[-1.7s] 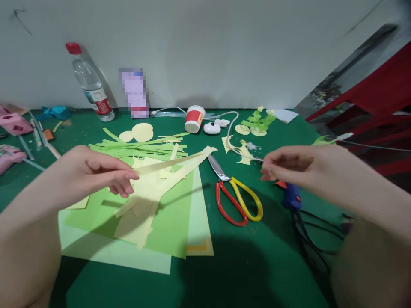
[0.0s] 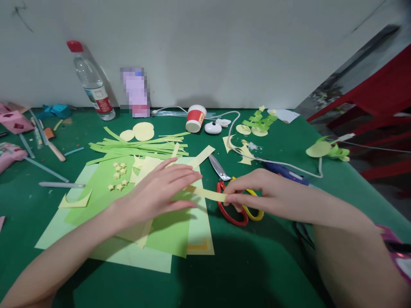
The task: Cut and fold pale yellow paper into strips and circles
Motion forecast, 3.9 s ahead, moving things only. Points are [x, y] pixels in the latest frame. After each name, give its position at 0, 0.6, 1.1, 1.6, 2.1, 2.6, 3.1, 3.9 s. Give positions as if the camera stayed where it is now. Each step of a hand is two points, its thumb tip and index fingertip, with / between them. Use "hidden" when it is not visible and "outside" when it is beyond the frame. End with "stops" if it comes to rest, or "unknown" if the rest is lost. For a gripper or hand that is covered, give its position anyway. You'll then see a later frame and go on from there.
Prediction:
long pale yellow paper strip: [207, 194] [255, 155] [207, 181] [191, 175] [208, 195] [209, 195] [227, 180] [220, 214]
left hand: [195, 205]/[201, 181] [203, 201]/[204, 204] [198, 199]/[188, 220] [146, 155]/[161, 132] [190, 208]/[200, 202] [189, 206]/[194, 206] [185, 198]/[188, 199] [198, 221]/[196, 230]
right hand: [223, 199]/[230, 213] [208, 198]/[202, 176] [216, 167]/[229, 182] [231, 161]/[226, 167] [209, 203]/[209, 202] [226, 191]/[221, 200] [283, 154]/[272, 142] [213, 220]/[207, 227]

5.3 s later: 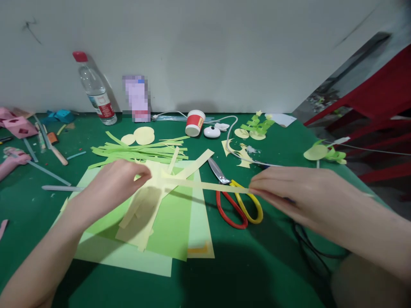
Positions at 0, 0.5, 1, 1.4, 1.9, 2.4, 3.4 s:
long pale yellow paper strip: [202, 186] [203, 207] [215, 191] [223, 185] [219, 191] [208, 179] [136, 126]
right hand: [255, 191]/[251, 199] [216, 211]/[218, 223] [239, 193]/[241, 204] [263, 191]/[260, 199] [242, 198]/[236, 193] [240, 173]/[220, 148] [228, 160]/[218, 158]

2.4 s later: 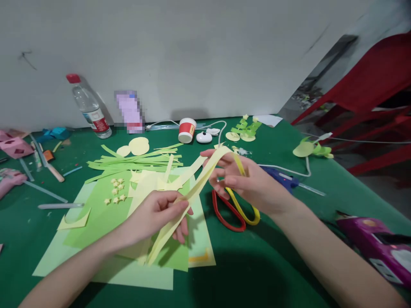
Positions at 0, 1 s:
long pale yellow paper strip: [198, 187] [126, 143]
left hand: [190, 201]/[188, 219] [145, 158]/[156, 158]
right hand: [224, 180]/[206, 157] [213, 168]/[205, 167]

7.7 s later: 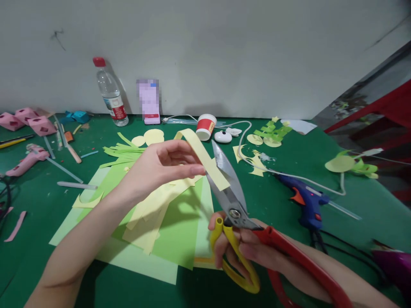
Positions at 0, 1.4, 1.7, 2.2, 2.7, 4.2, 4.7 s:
long pale yellow paper strip: [195, 144] [132, 120] [169, 143] [186, 166] [313, 167] [229, 200] [211, 216]
scissors with red and yellow handles: [243, 224] hidden [240, 190] [255, 201] stops
left hand: [207, 167]/[206, 161] [157, 119]/[160, 119] [190, 142]/[185, 142] [224, 182]/[222, 174] [263, 181]/[282, 165] [240, 268]/[220, 279] [208, 166]/[201, 188]

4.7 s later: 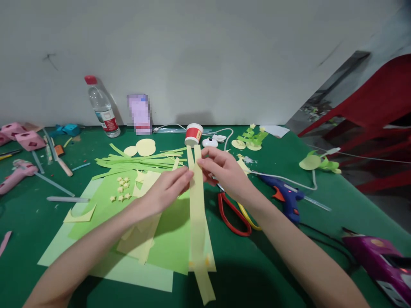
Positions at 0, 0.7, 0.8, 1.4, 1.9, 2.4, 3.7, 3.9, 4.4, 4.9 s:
long pale yellow paper strip: [198, 218] [194, 207] [193, 207] [199, 203] [198, 206] [199, 207] [191, 183] [193, 191] [195, 188] [195, 186]
left hand: [193, 173]/[189, 193] [181, 162]/[182, 179] [180, 161]/[179, 178] [190, 176]/[190, 194] [187, 173]/[187, 189] [189, 177]/[190, 193] [183, 173]/[186, 190] [187, 175]/[186, 193] [191, 180]/[190, 197] [194, 182]/[189, 200]
right hand: [193, 162]/[200, 164] [199, 163]/[199, 173] [194, 166]/[195, 179] [197, 168]/[200, 179] [194, 168]/[196, 180] [194, 172]/[196, 181] stops

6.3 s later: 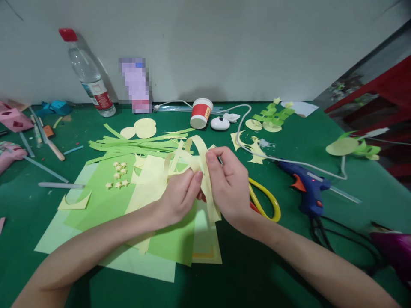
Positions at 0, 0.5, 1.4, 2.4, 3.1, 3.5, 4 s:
long pale yellow paper strip: [202, 161] [202, 154] [199, 148] [195, 155] [191, 138] [190, 176] [159, 153]
left hand: [202, 173]/[199, 194] [203, 175]/[198, 197] [201, 174]/[200, 195] [205, 179]/[205, 195] [203, 167]/[203, 184] [156, 215]/[159, 237] [109, 174]/[111, 183]
right hand: [206, 154]/[205, 165] [206, 155]/[206, 166] [206, 153]/[205, 165] [219, 142]/[218, 152] [201, 155]/[201, 153] [219, 135]/[215, 132] [202, 125]/[200, 125]

